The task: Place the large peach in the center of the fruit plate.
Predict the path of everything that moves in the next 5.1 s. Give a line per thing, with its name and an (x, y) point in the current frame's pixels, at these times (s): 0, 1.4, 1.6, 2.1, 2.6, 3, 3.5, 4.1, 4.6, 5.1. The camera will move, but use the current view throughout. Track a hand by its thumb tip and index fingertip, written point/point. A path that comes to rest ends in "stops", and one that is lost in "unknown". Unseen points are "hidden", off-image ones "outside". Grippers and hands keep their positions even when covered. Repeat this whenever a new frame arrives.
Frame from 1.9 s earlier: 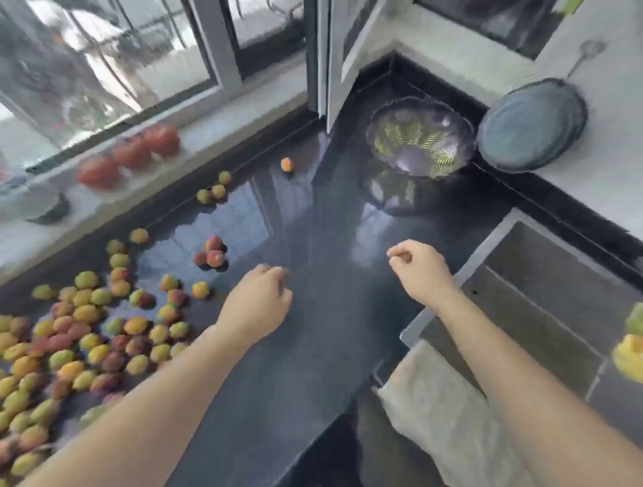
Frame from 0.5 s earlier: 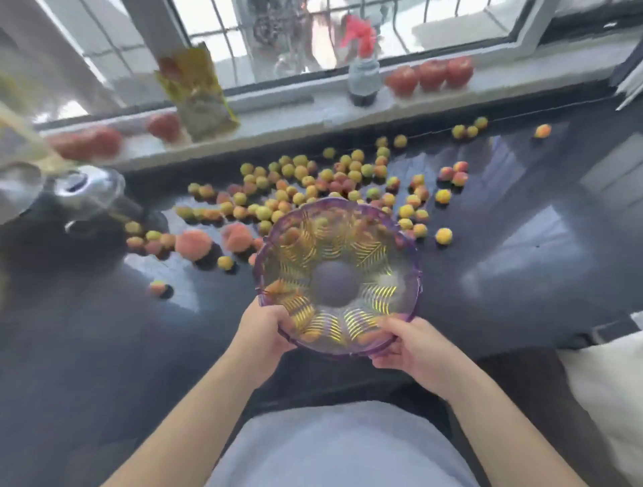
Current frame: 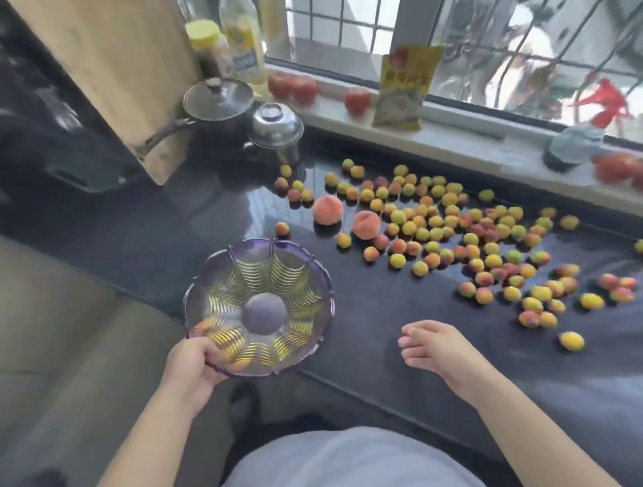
purple translucent fruit plate: (260, 307) (235, 284) (266, 296) (274, 302) (273, 296) (276, 291) (274, 290) (278, 291) (282, 296) (243, 302)
large pink peach: (328, 210) (323, 244) (296, 297) (276, 297) (282, 298) stops
large reddish peach: (366, 225) (366, 225) (366, 225) (366, 225) (366, 225) (361, 222) (360, 213) (315, 304) (315, 310) (289, 318)
left hand: (219, 361)/(223, 329) (210, 336)/(207, 307) (238, 334)/(237, 305) (243, 344)/(242, 310) (237, 332)/(242, 306) (233, 331)/(244, 303) (232, 328)/(243, 303) (239, 327)/(249, 307) (239, 332)/(247, 306) (202, 344)/(211, 315)
right hand: (408, 331)/(403, 334) (312, 253)/(312, 231) (289, 317)/(288, 281) (273, 317)/(280, 290) (290, 257)/(290, 230) (359, 229)/(362, 205) (354, 227)/(356, 199) (303, 322)/(317, 297) (299, 329)/(316, 292) (327, 235)/(320, 234)

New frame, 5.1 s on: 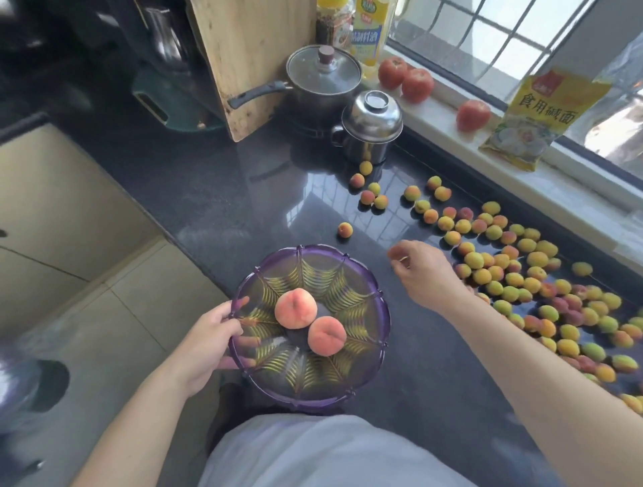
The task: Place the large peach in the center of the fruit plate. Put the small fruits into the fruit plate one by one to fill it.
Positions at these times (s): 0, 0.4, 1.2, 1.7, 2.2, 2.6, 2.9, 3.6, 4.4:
purple translucent fruit plate: (310, 327) (303, 326) (334, 310) (336, 313) (339, 299) (303, 274) (296, 261) (300, 263) (302, 266)
small red-yellow fruit: (345, 230) (343, 226) (381, 315) (354, 322) (339, 289) stops
small yellow fruit: (406, 265) (406, 265) (406, 265) (406, 265) (406, 265) (406, 265) (387, 266) (332, 268) (321, 273)
left hand: (236, 330)/(253, 302) (227, 331)/(242, 300) (307, 257)/(321, 253) (301, 261)/(318, 244) (285, 260)/(308, 238) (250, 246)/(267, 224) (239, 235)/(253, 213) (247, 230)/(265, 218) (247, 229)/(265, 223)
right hand: (398, 261)/(389, 256) (342, 228)/(340, 229) (380, 323)/(384, 308) (364, 330)/(356, 322) (412, 308)/(407, 309) (430, 294)/(425, 284) (399, 266)/(404, 257) (331, 270)/(337, 260) (331, 271)/(326, 267)

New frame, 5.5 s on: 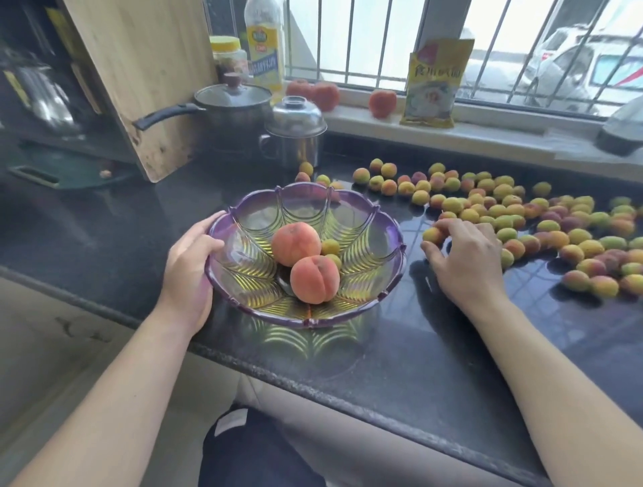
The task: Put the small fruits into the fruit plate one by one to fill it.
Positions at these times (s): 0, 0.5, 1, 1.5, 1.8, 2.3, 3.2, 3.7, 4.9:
purple translucent fruit plate: (306, 255) (307, 256) (308, 256) (307, 256) (304, 254) (284, 262) (274, 262) (283, 258) (286, 258)
small orange-red fruit: (433, 237) (356, 247) (353, 272) (347, 273) (281, 237) stops
small blushed yellow fruit: (319, 187) (319, 187) (319, 187) (319, 187) (319, 187) (319, 187) (330, 160) (316, 235) (311, 284)
left hand: (220, 241)/(230, 215) (219, 238)/(231, 215) (219, 239)/(233, 216) (218, 237)/(234, 214) (217, 249)/(216, 202) (153, 239)/(169, 212) (172, 241)/(191, 213) (197, 278)/(184, 222) (188, 239)/(197, 216)
right hand: (429, 241)/(438, 231) (353, 254)/(340, 240) (347, 268)/(355, 256) (346, 272)/(352, 257) (378, 183)/(374, 194) (336, 200)/(332, 208) (328, 166)/(325, 156) (311, 238)/(303, 212) (321, 279)/(328, 263)

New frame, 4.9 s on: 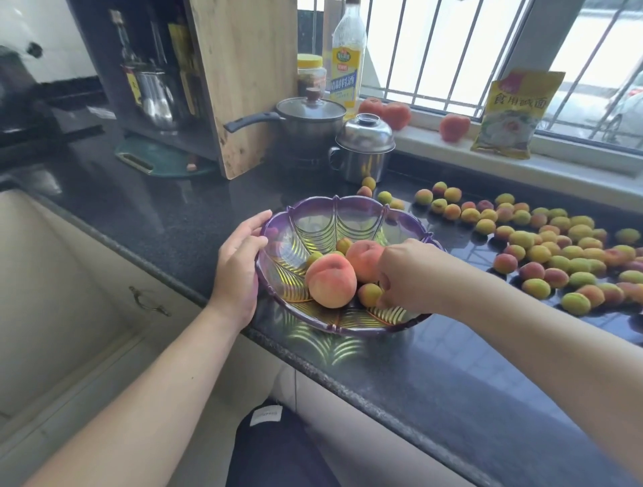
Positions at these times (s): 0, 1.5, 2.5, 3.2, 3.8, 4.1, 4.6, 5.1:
small golden fruit: (397, 205) (397, 205) (401, 269) (389, 284) stops
small yellow-green fruit: (385, 198) (385, 198) (385, 198) (385, 198) (385, 198) (384, 196) (414, 181) (373, 313)
left hand: (264, 234)/(274, 215) (261, 236)/(275, 209) (266, 242)/(282, 213) stops
right hand: (381, 292)/(394, 278) (420, 191)/(426, 205) (392, 266)/(398, 250) (394, 272)/(398, 269) (413, 194)/(414, 198) (381, 203)/(381, 193) (409, 187)/(404, 175) (375, 318)/(382, 296)

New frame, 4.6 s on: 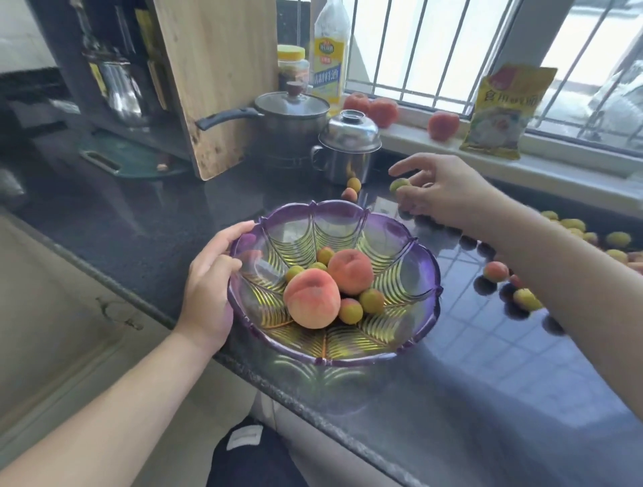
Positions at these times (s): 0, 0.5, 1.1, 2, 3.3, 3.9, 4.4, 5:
small yellow-green fruit: (400, 186) (355, 333) (343, 328) (349, 327) stops
small red-green fruit: (349, 196) (349, 196) (349, 196) (347, 194) (390, 278) (383, 281) (392, 268) (392, 268)
right hand: (394, 193)/(389, 179) (357, 342)/(364, 315) (333, 334)/(351, 300) (355, 198)/(338, 189) (378, 280)/(389, 269) (390, 276)/(400, 277) (376, 195)/(348, 187) (361, 192)/(355, 185)

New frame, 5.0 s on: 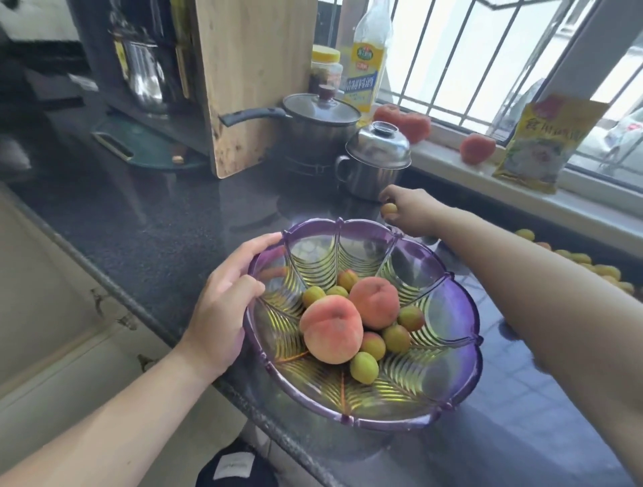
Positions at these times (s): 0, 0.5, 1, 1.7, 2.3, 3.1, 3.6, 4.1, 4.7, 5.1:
purple translucent fruit plate: (363, 323) (379, 313) (426, 352) (419, 348) (436, 350) (447, 348) (459, 360) (455, 363) (456, 362) (452, 358)
small yellow-orange fruit: (389, 210) (602, 322) (565, 364) (525, 422) (586, 431) stops
small round yellow fruit: (568, 358) (568, 358) (568, 358) (568, 358) (568, 358) (559, 347) (477, 363) (462, 357) (456, 356) (456, 356)
left hand: (261, 282)/(286, 242) (281, 303)/(295, 248) (284, 359)/(276, 310) (302, 324)/(311, 272) (318, 331)/(328, 281) (328, 327)/(339, 289) (329, 324)/(343, 290) (334, 328)/(339, 283) (333, 330)/(343, 282) (331, 328)/(337, 281)
right hand: (387, 211)/(381, 202) (523, 299)/(521, 285) (479, 331)/(469, 313) (476, 388)/(464, 359) (580, 305)/(581, 308) (579, 359)/(578, 356) (508, 393)/(492, 354) (504, 374)/(501, 357) (555, 309)/(542, 290) (521, 317)/(516, 305)

